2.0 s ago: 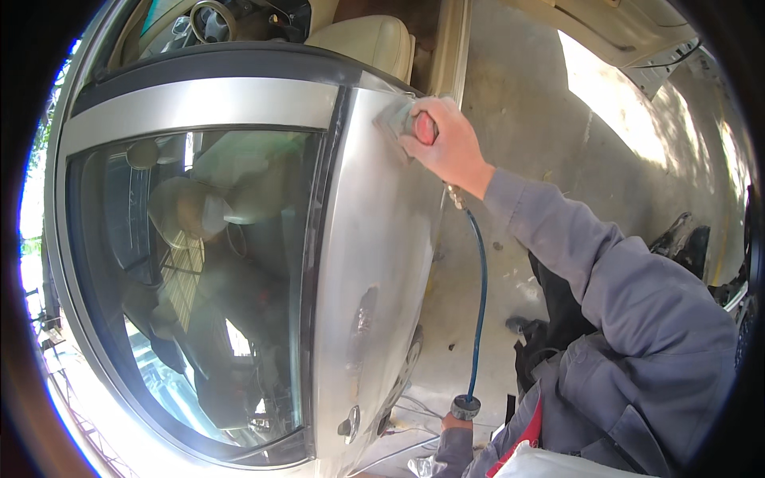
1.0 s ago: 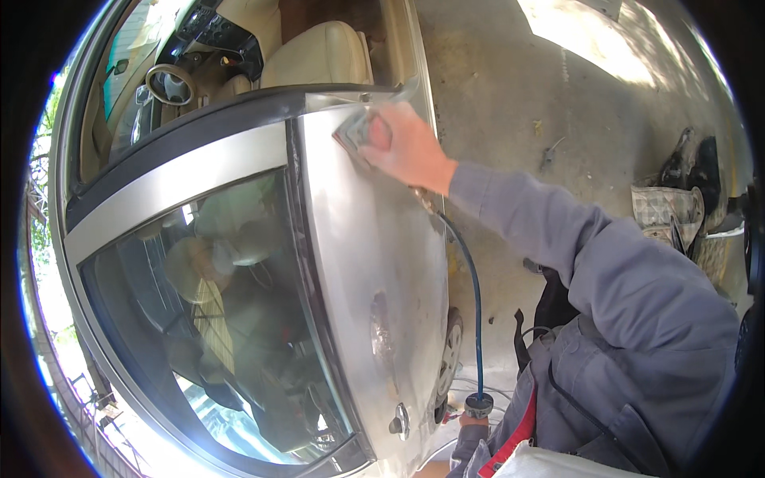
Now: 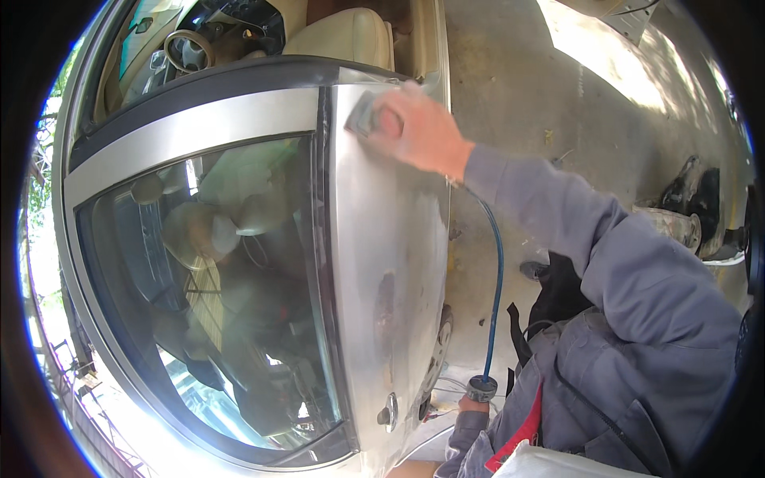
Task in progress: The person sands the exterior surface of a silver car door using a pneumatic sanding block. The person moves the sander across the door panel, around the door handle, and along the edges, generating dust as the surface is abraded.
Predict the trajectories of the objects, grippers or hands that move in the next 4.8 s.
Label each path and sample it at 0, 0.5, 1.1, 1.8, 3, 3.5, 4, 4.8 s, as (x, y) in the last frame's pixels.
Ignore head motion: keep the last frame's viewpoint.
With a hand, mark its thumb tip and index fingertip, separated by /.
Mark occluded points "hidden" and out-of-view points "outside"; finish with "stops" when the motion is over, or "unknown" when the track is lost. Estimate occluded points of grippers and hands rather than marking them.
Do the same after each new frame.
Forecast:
pneumatic sander with red top: (377, 119) (374, 199) (370, 101) (363, 171) (376, 154) (357, 255) (363, 180) (407, 120)
blue air hose: (498, 281) (512, 288) (504, 264) (512, 268) (534, 256) (522, 287) (524, 269) (521, 249)
left hand: (486, 388)/(477, 393) (483, 379)/(479, 385) (482, 376)/(477, 383) (483, 377)/(477, 385) (495, 365)/(492, 369) (491, 381)/(489, 382) (493, 377)/(489, 382) (493, 367)/(489, 373)
right hand: (378, 136)/(383, 118) (387, 215)/(382, 202) (373, 125)/(373, 101) (374, 189)/(372, 176) (385, 174)/(376, 154) (375, 264)/(375, 264) (373, 197)/(363, 179) (409, 140)/(405, 113)

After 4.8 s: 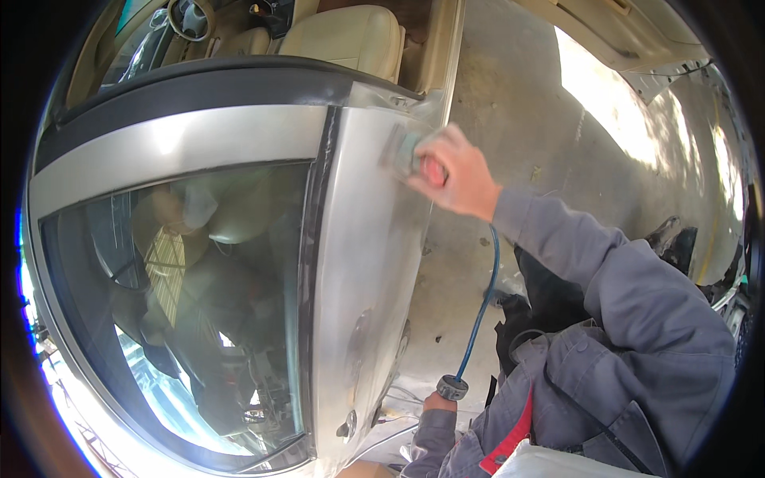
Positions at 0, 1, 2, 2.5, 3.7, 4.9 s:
pneumatic sander with red top: (416, 159) (387, 123) (368, 240) (374, 169) (339, 339) (354, 243)
blue air hose: (493, 284) (488, 282) (491, 305) (530, 287) (538, 347) (535, 329)
left hand: (451, 392)/(446, 397) (447, 390)/(440, 396) (450, 401)/(447, 403) (451, 390)/(447, 386) (441, 404)/(441, 400) (443, 402)/(438, 393)
right hand: (413, 179)/(416, 153) (390, 148)/(392, 118) (376, 258)/(369, 241) (391, 188)/(383, 169) (351, 345)/(343, 343) (365, 253)/(356, 239)

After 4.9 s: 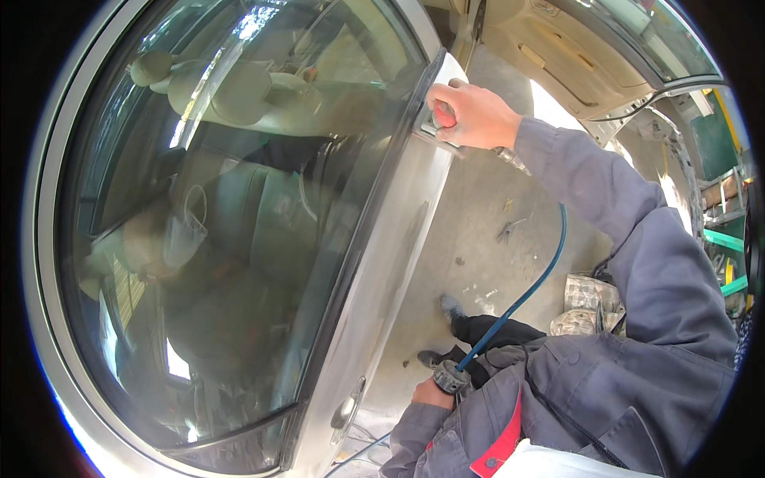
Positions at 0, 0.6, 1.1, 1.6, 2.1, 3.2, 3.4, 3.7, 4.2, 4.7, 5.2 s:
pneumatic sander with red top: (439, 119) (389, 250) (336, 389) (308, 456) outside (353, 346) (384, 261) (415, 172) (446, 111) (437, 131) (445, 105)
blue air hose: (544, 277) (520, 341) (489, 415) (457, 449) (420, 457) (499, 380) (516, 337) (535, 293) (547, 264) stops
left hand: (456, 381)/(444, 378) (425, 412)/(419, 408) (404, 462)/(397, 454) (398, 468)/(395, 462) (398, 467)/(399, 458) (421, 432)/(414, 426) (434, 409)/(426, 405) (449, 380)/(442, 378) (450, 354)/(443, 355) stops
right hand: (443, 132)/(443, 114) (398, 260)/(394, 244) (343, 397)/(332, 388) (317, 458)/(304, 456) outside (364, 353)/(360, 353) (395, 275)/(392, 269) (424, 186)/(423, 171) (450, 127)/(444, 109) (448, 138)/(442, 123) (453, 121)/(447, 107)

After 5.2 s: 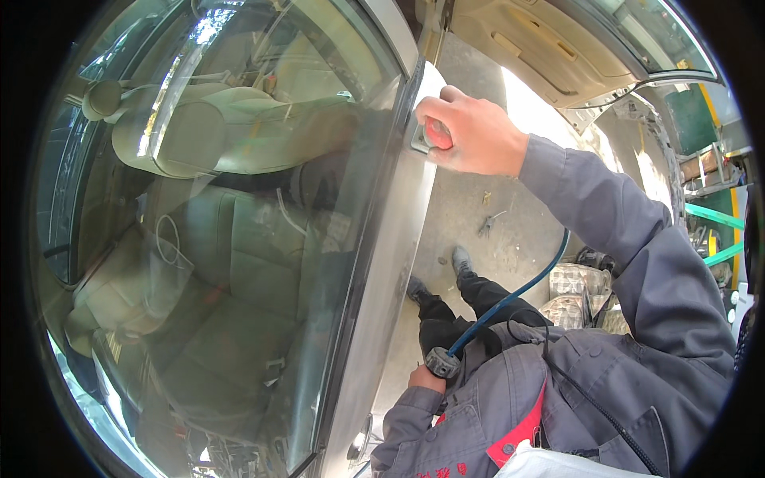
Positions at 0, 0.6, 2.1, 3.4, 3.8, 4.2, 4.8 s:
pneumatic sander with red top: (432, 134) (433, 135) (427, 182) (432, 149) (445, 130) (452, 96) (439, 115)
blue air hose: (541, 276) (539, 277) (536, 286) (521, 287) (458, 289) (465, 264) (444, 265)
left hand: (442, 368)/(435, 368) (440, 368)/(433, 369) (435, 374)/(429, 371) (436, 378)/(427, 382) (438, 382)/(431, 388) (458, 363)/(448, 368) (455, 353)/(446, 358)
right hand: (441, 153)/(434, 137) (441, 154)/(436, 142) (434, 193)/(428, 175) (437, 166)/(434, 146) (443, 147)/(451, 120) (448, 108)/(457, 86) (436, 134)/(445, 109)

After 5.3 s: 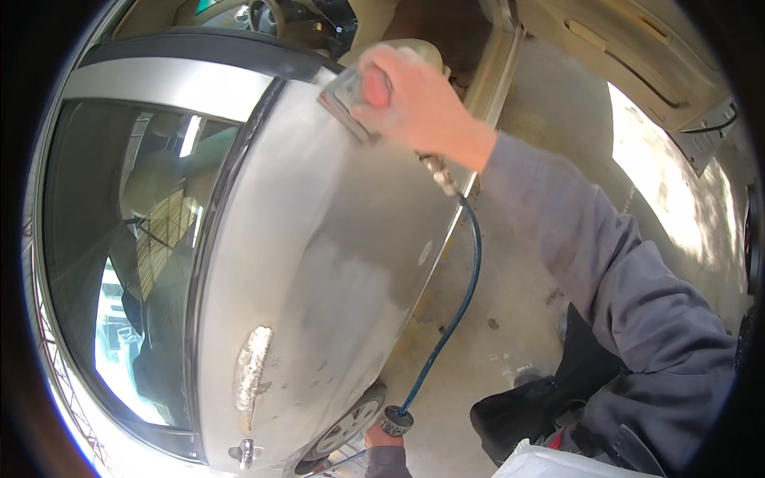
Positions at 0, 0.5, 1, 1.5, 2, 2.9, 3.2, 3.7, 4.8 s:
pneumatic sander with red top: (357, 96) (395, 130) (307, 233) (292, 284) (293, 207) (332, 228) (353, 141) (365, 128) (368, 105)
blue air hose: (464, 306) (440, 273) (436, 282) (444, 303) (448, 277) (443, 280) (440, 261) (439, 251) (432, 258)
left hand: (402, 417)/(389, 414) (412, 384)/(403, 385) (403, 417)/(391, 418) (425, 417)/(418, 415) (415, 412)/(405, 411) (405, 400)/(394, 402) (402, 400)/(390, 401) (400, 401)/(390, 403) (396, 406)/(387, 407)
right hand: (362, 119)/(368, 83) (388, 141)/(400, 110) (317, 239)/(313, 229) (312, 288)/(308, 287) (306, 213)/(301, 196) (343, 228)/(343, 213) (361, 159)/(364, 141) (366, 137)/(376, 111) (365, 117)/(376, 87)

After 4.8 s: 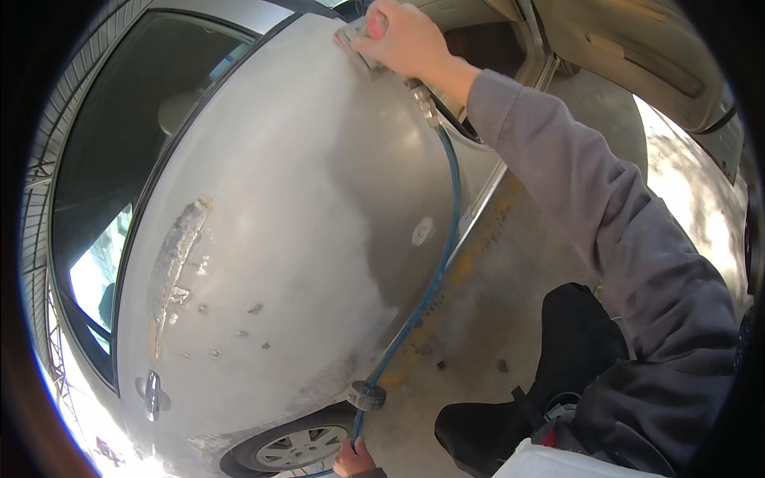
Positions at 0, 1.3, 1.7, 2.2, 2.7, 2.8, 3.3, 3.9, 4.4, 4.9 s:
pneumatic sander with red top: (366, 37) (368, 34) (455, 131) (419, 114) (290, 130) (268, 174) (368, 73) (213, 268) (348, 110) (323, 171)
blue air hose: (440, 272) (429, 275) (454, 306) (447, 306) (444, 308) (443, 317) (449, 288) (431, 341) (439, 304) (445, 321)
left hand: (360, 438)/(350, 437) (347, 446)/(338, 444) (361, 450)/(354, 454) (364, 464)/(348, 454) (371, 441)/(361, 438) (373, 436)/(364, 434) (369, 440)/(361, 449) (373, 451)/(367, 461) (366, 447)/(359, 449) (371, 444)/(362, 445)
right hand: (361, 45)/(374, 24) (363, 41)/(380, 26) (447, 138)/(463, 118) (414, 121)/(430, 99) (301, 149)/(299, 125) (284, 190)/(279, 174) (361, 82)/(370, 54) (237, 285)/(229, 284) (352, 123)/(355, 95) (335, 191)/(331, 178)

